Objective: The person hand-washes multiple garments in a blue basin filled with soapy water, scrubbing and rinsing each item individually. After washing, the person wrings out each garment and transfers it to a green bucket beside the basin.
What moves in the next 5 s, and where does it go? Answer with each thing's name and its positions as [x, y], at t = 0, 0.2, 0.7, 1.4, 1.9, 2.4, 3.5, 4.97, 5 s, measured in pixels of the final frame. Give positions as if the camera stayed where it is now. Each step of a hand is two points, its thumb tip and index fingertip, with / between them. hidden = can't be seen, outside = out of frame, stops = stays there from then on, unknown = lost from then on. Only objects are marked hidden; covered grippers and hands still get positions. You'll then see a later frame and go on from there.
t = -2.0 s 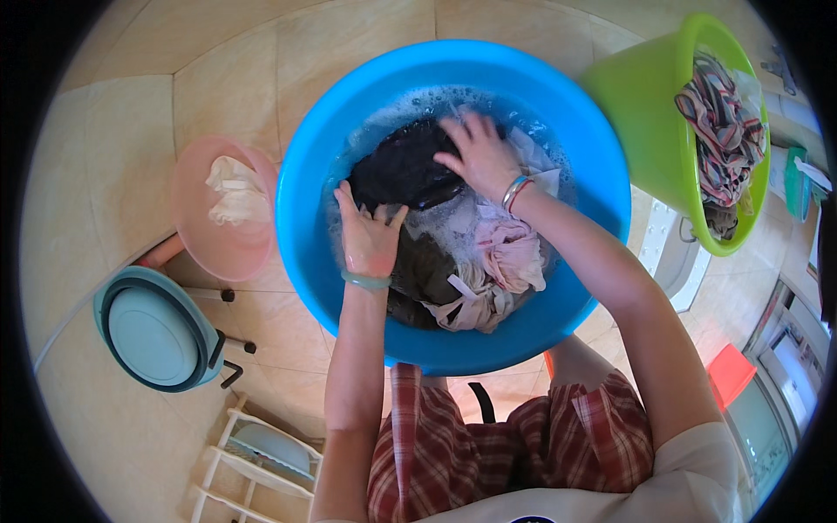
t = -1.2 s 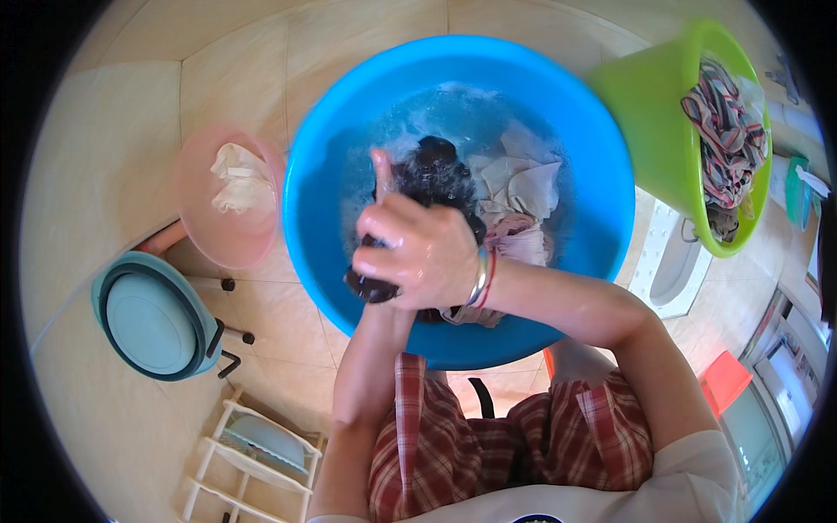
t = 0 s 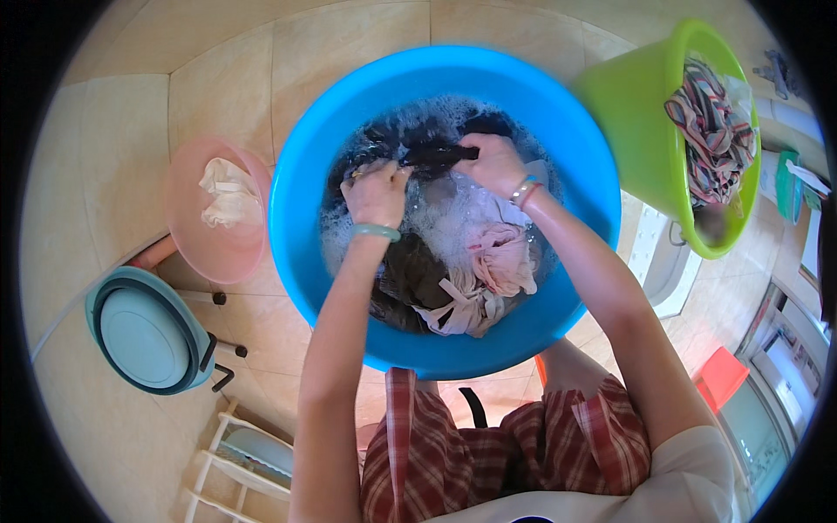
black garment: [425, 148] [430, 157] [455, 164] [439, 143] [417, 168] [419, 159] [421, 186] [416, 213] [419, 225]
left hand: [401, 177]/[394, 162] [383, 172]/[391, 169] [384, 173]/[374, 157] [432, 199]/[413, 178] [336, 182]/[326, 170] [375, 198]/[374, 170] [292, 341]/[259, 297] [360, 184]/[406, 168] [367, 189]/[410, 174]
right hand: [462, 165]/[459, 151] [480, 158]/[482, 142] [481, 150]/[463, 134] [481, 152]/[494, 118] [528, 132]/[528, 128] [464, 176]/[460, 171] [536, 225]/[543, 202] [416, 299]/[422, 267] [420, 315]/[424, 282]

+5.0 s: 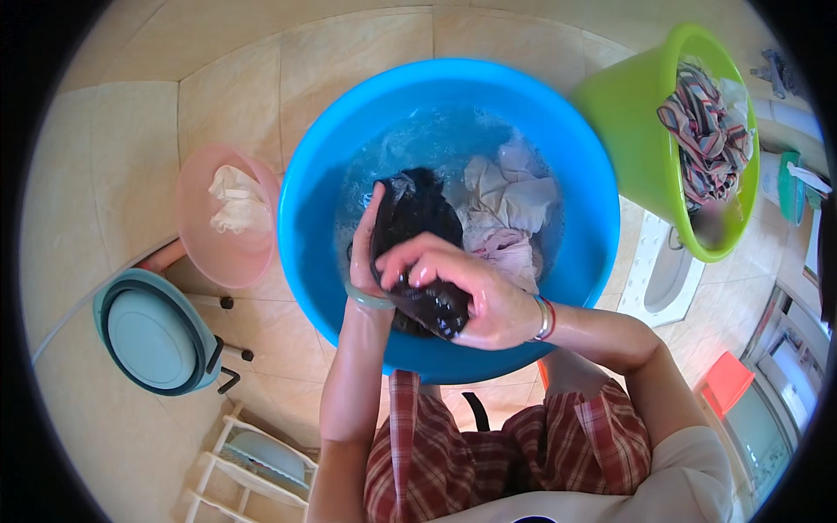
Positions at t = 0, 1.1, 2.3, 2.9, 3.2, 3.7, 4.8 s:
black garment: [418, 233] [457, 231] [463, 319] [441, 242] [475, 260] [609, 266] [701, 75]
left hand: [369, 198]/[410, 184] [421, 211]/[411, 198] [510, 359]/[503, 351] [412, 218]/[405, 212] [357, 197]/[400, 194] [471, 173]/[495, 159] [727, 135]/[685, 82]
right hand: [419, 319]/[422, 287] [498, 176]/[485, 184] [402, 278]/[444, 303] [473, 229]/[454, 216] [514, 265]/[529, 223] [656, 288]/[655, 228] [677, 132]/[687, 104]

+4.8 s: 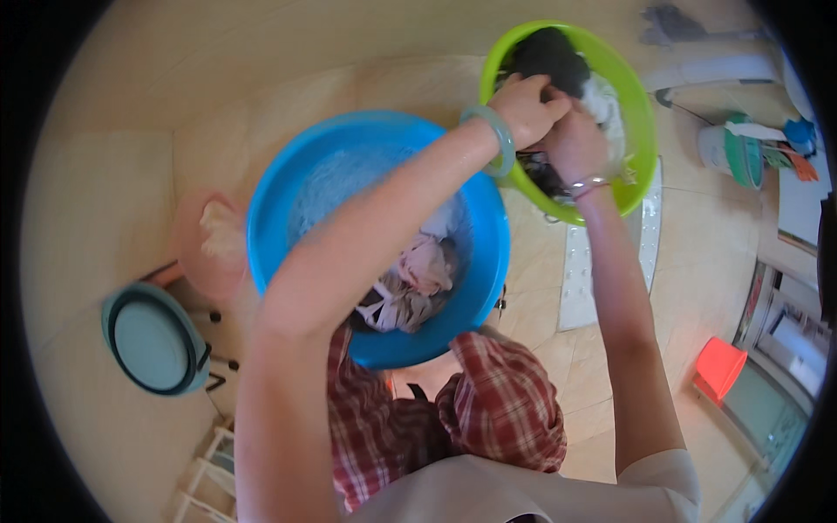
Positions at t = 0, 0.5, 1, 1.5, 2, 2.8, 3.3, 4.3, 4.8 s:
black garment: [547, 63] [559, 77] stops
dark olive garment with white lettering: [362, 318] [362, 288] [351, 286] [360, 243] [370, 229] [366, 238] [372, 231] [367, 236] [366, 225]
left hand: [567, 102]/[534, 75] [348, 274]/[353, 238] [312, 315]/[302, 302] [261, 256]/[267, 239] [349, 204]/[334, 183] [334, 214]/[348, 207] [324, 212]/[332, 203] [320, 218]/[331, 202] [318, 208]/[326, 204]
right hand: [539, 119]/[547, 93] [403, 227]/[391, 206] [409, 256]/[389, 242] [407, 190]/[400, 196] [385, 203]/[385, 180] [302, 278]/[314, 271] [364, 175]/[375, 169] [287, 269]/[307, 267] [379, 197]/[376, 183]

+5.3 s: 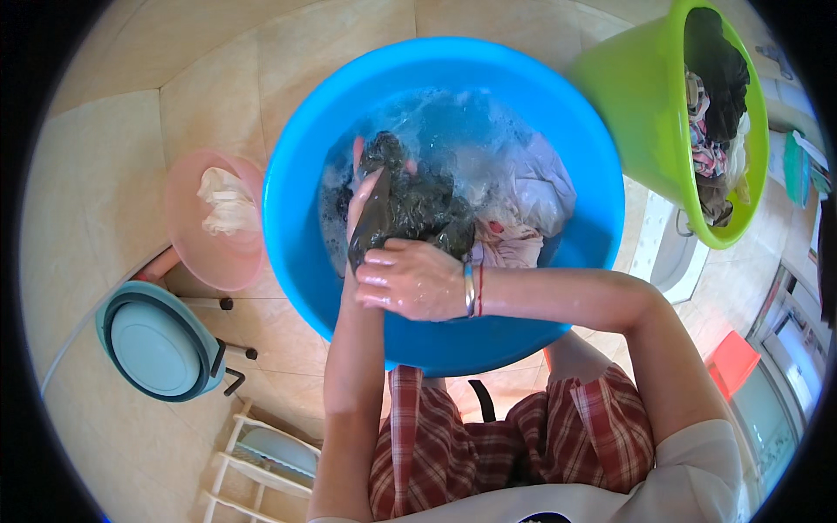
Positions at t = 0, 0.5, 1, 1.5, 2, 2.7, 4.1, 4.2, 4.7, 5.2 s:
dark olive garment with white lettering: [412, 209] [417, 207] [415, 196] [406, 218] [417, 217] [446, 262] [423, 224] [425, 221] [434, 241] [452, 227]
left hand: [370, 161]/[384, 147] [356, 182]/[384, 165] [355, 170]/[354, 159] [368, 171]/[381, 154] [357, 185]/[379, 169] [511, 430]/[517, 371] [327, 248]/[315, 244] [338, 236]/[312, 228] [385, 179]/[356, 152] [373, 171]/[384, 151]
right hand: [375, 300]/[368, 289] [319, 275]/[349, 268] [435, 150]/[433, 133] [358, 323]/[361, 306] [378, 169]/[396, 177] [435, 191]/[422, 172] [454, 117]/[446, 98] [451, 119]/[452, 87] [417, 174]/[411, 140] [380, 294]/[385, 285]

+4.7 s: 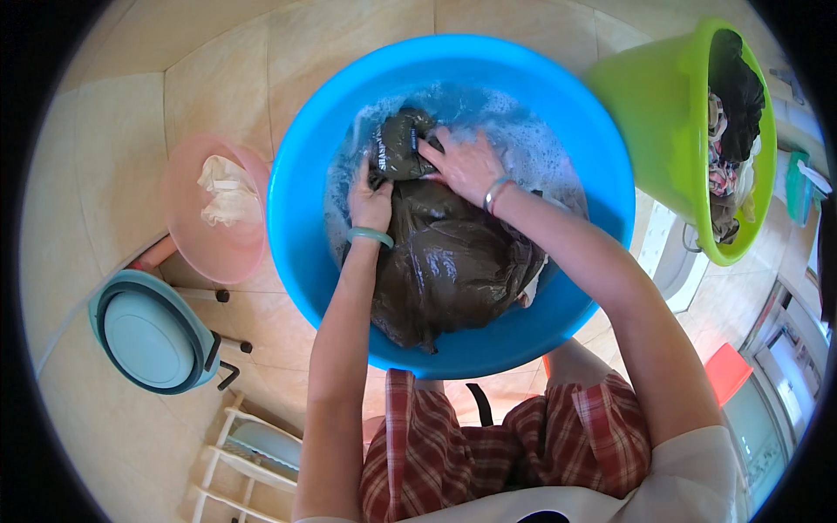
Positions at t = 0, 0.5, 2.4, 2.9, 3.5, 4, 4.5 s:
dark olive garment with white lettering: [445, 242] [468, 230] [466, 253] [452, 253] [474, 229] [444, 236] [461, 229]
left hand: [399, 176]/[371, 146] [392, 167]/[402, 147] [398, 179]/[410, 176] [362, 173]/[372, 162] [369, 181]/[395, 192] [352, 171]/[355, 161] [366, 176]/[369, 156]
right hand: [432, 172]/[428, 138] [392, 293]/[397, 284] [401, 167]/[404, 168] [416, 163]/[419, 151] [341, 273]/[366, 273] [427, 145]/[431, 133] [380, 284]/[385, 275]

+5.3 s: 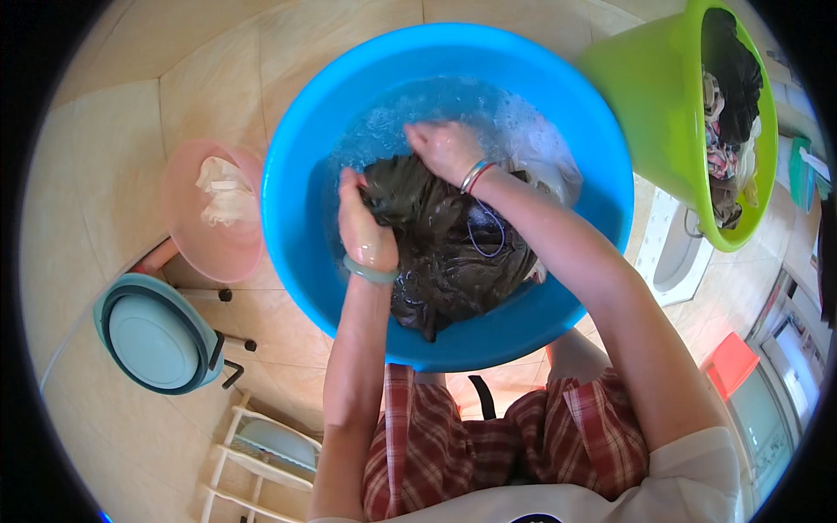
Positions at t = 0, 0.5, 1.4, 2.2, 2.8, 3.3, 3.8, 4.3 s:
dark olive garment with white lettering: [447, 242] [443, 263] [450, 244] [440, 220] [450, 240] [444, 265] [451, 215] [433, 227]
left hand: [348, 172]/[364, 163] [354, 167]/[366, 153] [362, 178]/[381, 167] [334, 180]/[357, 165] [357, 174]/[377, 163] [355, 169]/[371, 154] [338, 184]/[359, 173] [350, 170]/[367, 156]
right hand: [409, 141]/[414, 140] [383, 199]/[384, 187] [391, 145]/[401, 150] [342, 315]/[347, 300] [402, 131]/[413, 140] [380, 216]/[371, 211] [316, 274]/[348, 267] [416, 129]/[426, 129]

